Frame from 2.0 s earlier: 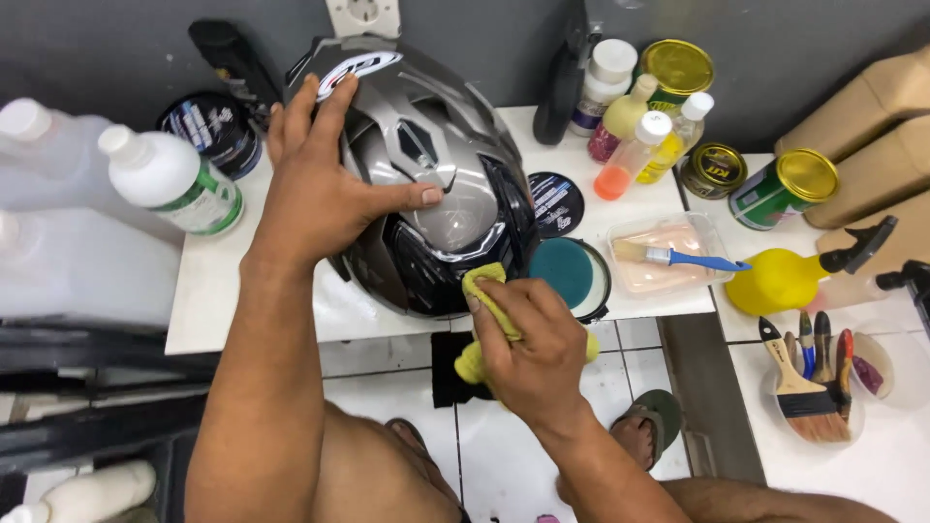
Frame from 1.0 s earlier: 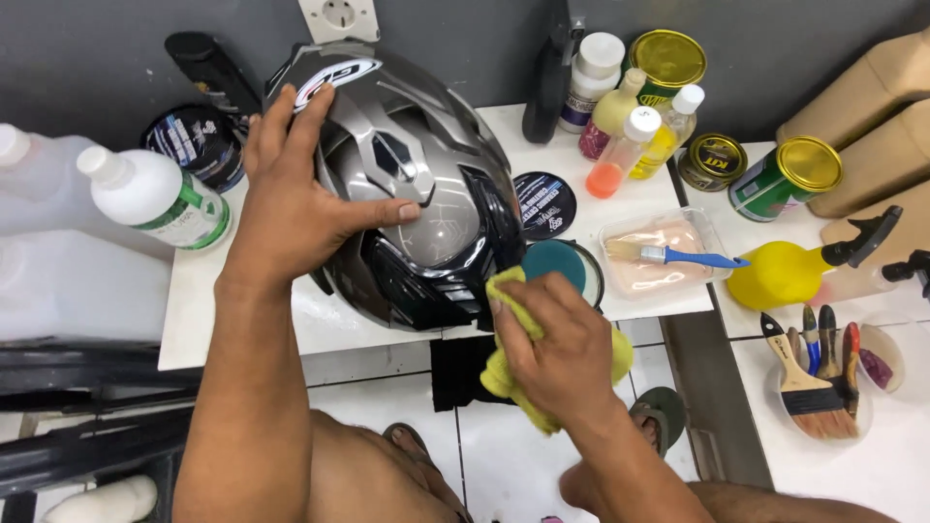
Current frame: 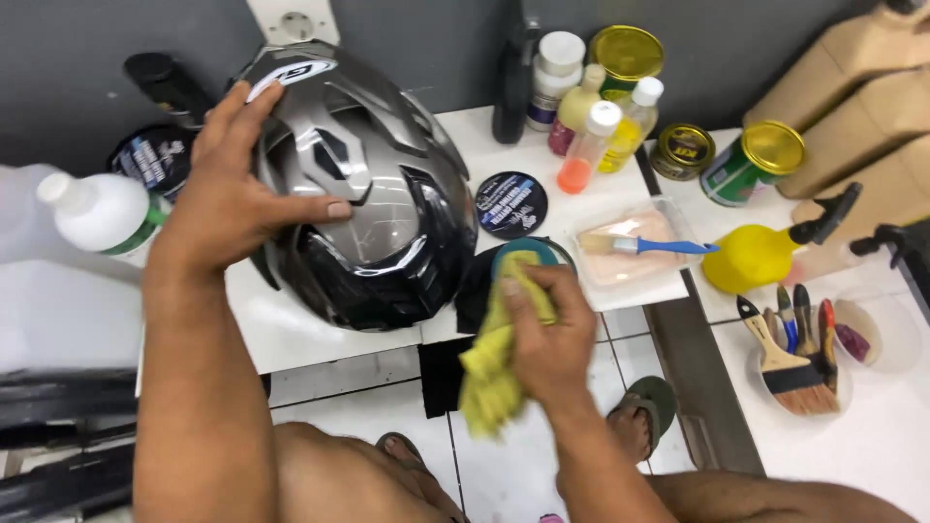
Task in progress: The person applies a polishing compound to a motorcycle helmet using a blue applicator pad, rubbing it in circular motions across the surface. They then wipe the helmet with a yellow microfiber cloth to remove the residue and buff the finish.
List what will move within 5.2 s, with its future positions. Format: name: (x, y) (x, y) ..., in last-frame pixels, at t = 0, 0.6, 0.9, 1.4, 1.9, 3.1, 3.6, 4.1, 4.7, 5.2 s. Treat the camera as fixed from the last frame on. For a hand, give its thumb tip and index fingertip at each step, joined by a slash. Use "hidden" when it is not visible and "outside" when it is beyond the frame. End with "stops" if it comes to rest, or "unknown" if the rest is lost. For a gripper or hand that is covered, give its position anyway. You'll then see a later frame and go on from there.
yellow microfiber cloth: (498, 349) (458, 299) (451, 310) (473, 294) (466, 318) (463, 280) (452, 317) (442, 366) (430, 299) (428, 317)
right hand: (505, 287)/(511, 276) (470, 253)/(478, 262) (456, 268)/(467, 278) (462, 267)/(460, 253) (470, 275)/(473, 278) (462, 189)/(461, 200) (499, 264)/(494, 264) (449, 314)/(452, 297) (353, 276)/(349, 255) (354, 293)/(350, 275)

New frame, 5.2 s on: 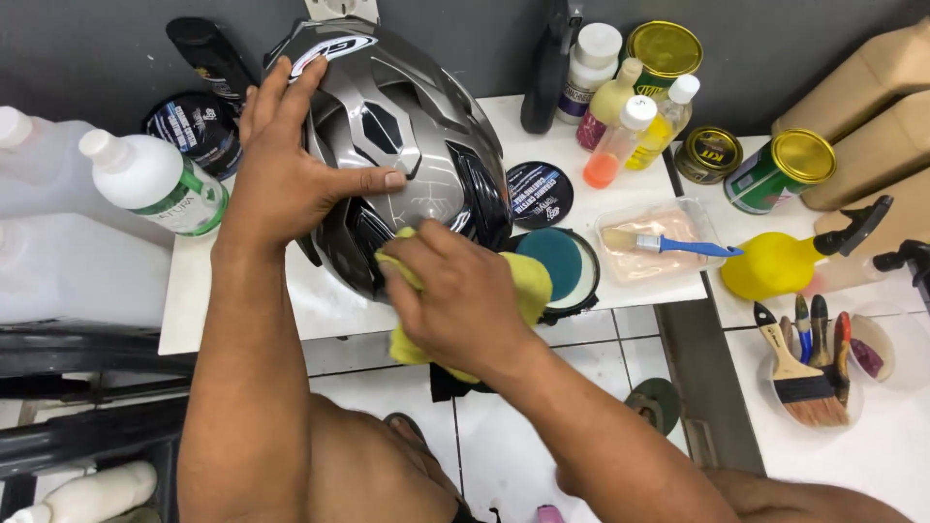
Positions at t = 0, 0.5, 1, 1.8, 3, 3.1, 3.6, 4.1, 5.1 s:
gray and black motorcycle helmet: (395, 160) (393, 159) (391, 161) (386, 158) (386, 163) (378, 170) (377, 192) (362, 200) (377, 195)
yellow microfiber cloth: (462, 298) (493, 257) (465, 281) (477, 232) (459, 251) (480, 245) (460, 331) (452, 246) (442, 320)
left hand: (400, 188)/(323, 67) (312, 101)/(321, 69) (308, 104)/(323, 69) (307, 108)/(320, 72) (312, 114)/(315, 71) (307, 113)/(300, 69) (281, 205)/(251, 172) (399, 299)/(252, 183) (392, 290)/(253, 171)
right hand: (393, 269)/(390, 252) (385, 229)/(380, 213) (420, 222)/(418, 202) (365, 193)/(358, 183) (450, 137)/(443, 120) (496, 136)/(489, 123) (475, 261)/(469, 263) (388, 214)/(380, 185) (450, 312)/(463, 273)

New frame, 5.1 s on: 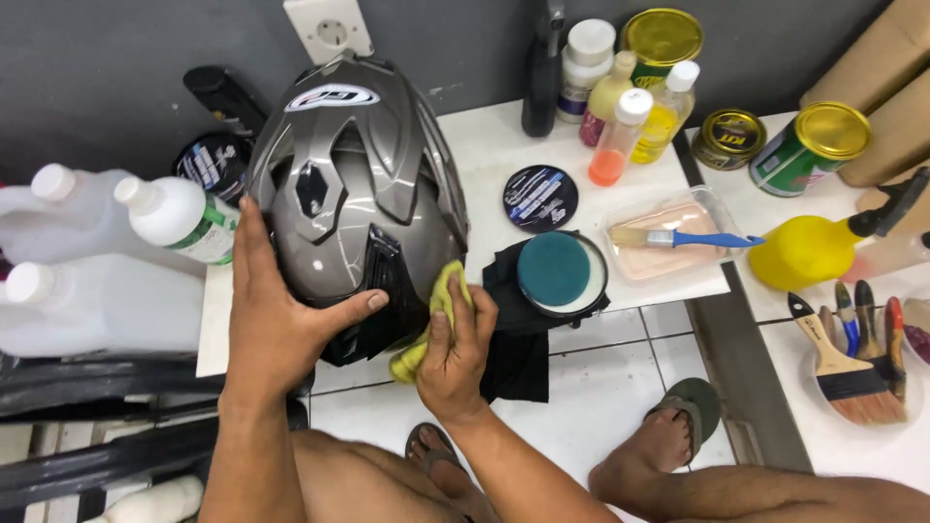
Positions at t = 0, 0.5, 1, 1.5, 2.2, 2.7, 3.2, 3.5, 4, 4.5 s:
gray and black motorcycle helmet: (359, 203) (348, 189) (352, 197) (352, 197) (354, 196) (345, 199) (346, 181) (343, 178) (343, 167) (351, 180)
yellow microfiber cloth: (436, 320) (408, 207) (425, 320) (445, 294) (393, 359) (453, 270) (387, 275) (386, 262) (406, 218) (478, 222)
left hand: (379, 294)/(242, 191) (303, 251)/(242, 192) (313, 245)/(246, 190) (316, 244)/(244, 190) (319, 241)/(249, 192) (242, 254)/(226, 218) (303, 244)/(241, 206) (316, 242)/(245, 202) (313, 234)/(251, 202) (319, 243)/(276, 225)
right hand: (443, 312)/(455, 272) (415, 217)/(419, 141) (408, 324)/(456, 262) (409, 314)/(456, 247) (428, 330)/(445, 299) (445, 289)/(459, 237) (386, 312)/(353, 268) (371, 295)/(338, 255) (380, 261)/(354, 230) (485, 194)/(479, 176)

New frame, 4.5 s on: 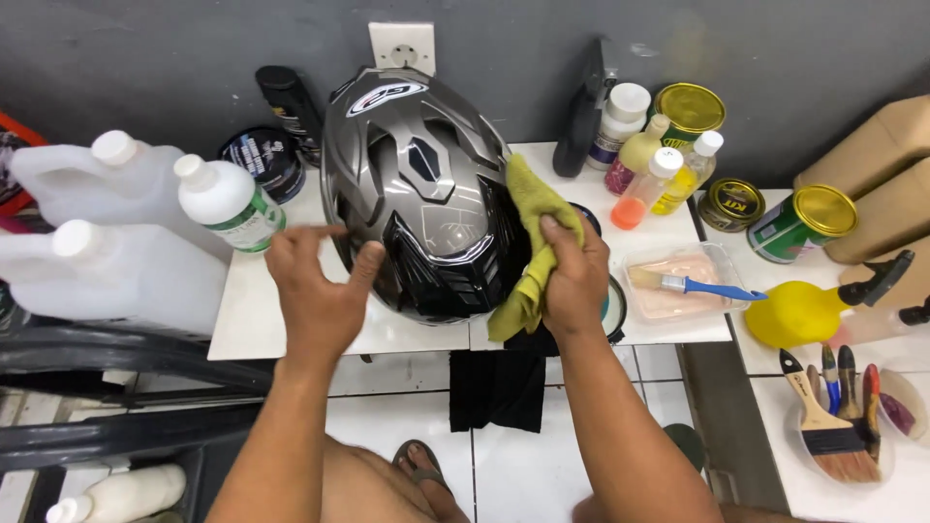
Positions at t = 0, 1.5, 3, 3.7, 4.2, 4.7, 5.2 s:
gray and black motorcycle helmet: (424, 193) (401, 209) (400, 206) (397, 208) (392, 204) stops
yellow microfiber cloth: (532, 247) (518, 240) (519, 229) (514, 227) (516, 244) (520, 255) (449, 318)
left hand: (385, 246)/(344, 224) (434, 280)/(374, 198) (439, 273)/(377, 197) (440, 267)/(376, 198) (440, 260)/(371, 195) (432, 252)/(371, 196) (438, 247)/(368, 190)
right hand: (543, 223)/(538, 207) (515, 259)/(502, 246) (516, 256)/(500, 235) (504, 244)/(499, 212) (539, 194)/(526, 184) (447, 231)/(450, 186) (500, 286)/(508, 264)

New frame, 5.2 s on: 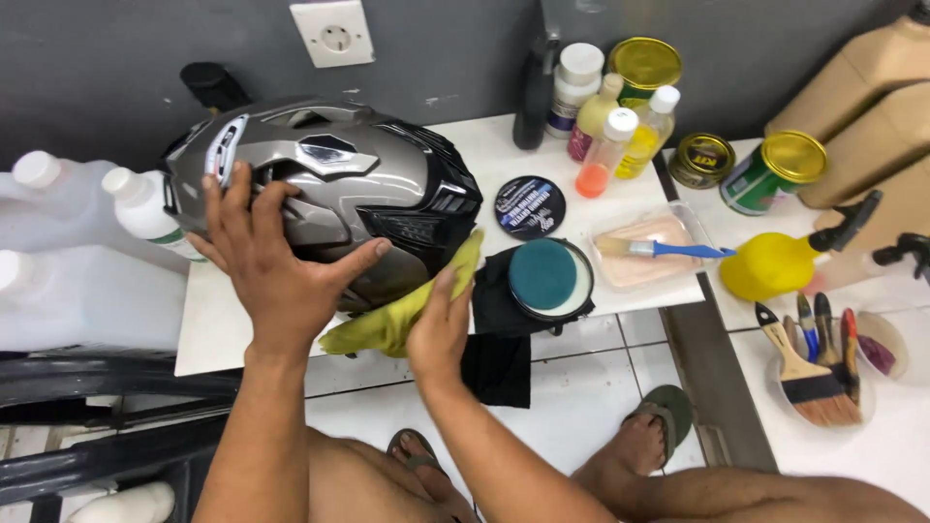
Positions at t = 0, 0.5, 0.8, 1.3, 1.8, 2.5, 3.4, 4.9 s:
gray and black motorcycle helmet: (327, 200) (318, 206) (308, 204) (319, 196) (315, 202) (354, 195) (337, 195) (339, 241)
yellow microfiber cloth: (407, 308) (493, 232) (388, 200) (422, 304) (482, 269) (474, 335) (322, 72) (513, 271)
left hand: (381, 238)/(295, 185) (166, 229)/(136, 241) (196, 212)/(222, 237) (203, 206)/(204, 232) (307, 274)/(244, 270) (255, 238)/(243, 236) (378, 263)/(230, 182) (219, 289)/(157, 240)
right hand: (455, 270)/(466, 246) (523, 216)/(531, 197) (330, 221)/(305, 169) (438, 319)/(422, 299) (437, 199)/(463, 168) (471, 263)/(492, 231) (304, 70)/(295, 47) (515, 209)/(500, 209)

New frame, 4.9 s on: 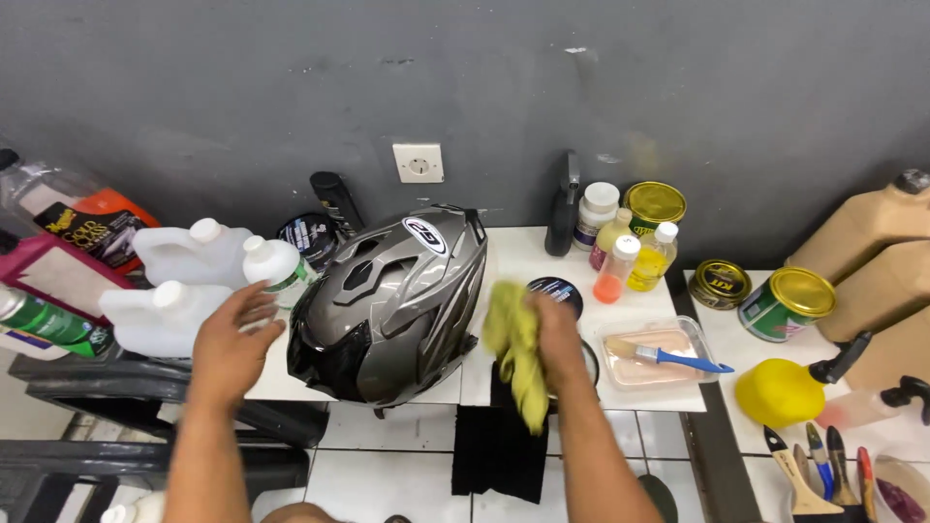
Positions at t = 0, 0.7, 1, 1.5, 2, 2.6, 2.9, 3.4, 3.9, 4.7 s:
gray and black motorcycle helmet: (389, 307) (414, 291) (411, 280) (407, 278) (407, 264) (399, 278) (394, 283) stops
yellow microfiber cloth: (516, 349) (463, 400) (424, 456) (433, 462) (466, 406) (427, 222) (405, 239) (434, 237) (458, 244) (475, 419)
left hand: (304, 327)/(274, 288) (343, 260)/(311, 250) (351, 232)/(332, 232) (361, 276)/(325, 265) (348, 264)/(314, 272) (353, 323)/(392, 305) (332, 314)/(371, 319) (322, 307)/(346, 322) (321, 313)/(349, 329) (379, 388)/(436, 389)
right hand: (521, 300)/(513, 299) (470, 351)/(496, 334) (442, 401)/(438, 395) (423, 424)/(439, 416) (473, 371)/(500, 343) (387, 269)/(394, 234) (373, 292)/(376, 263) (410, 275)/(409, 241) (432, 264)/(445, 244) (486, 367)/(460, 374)

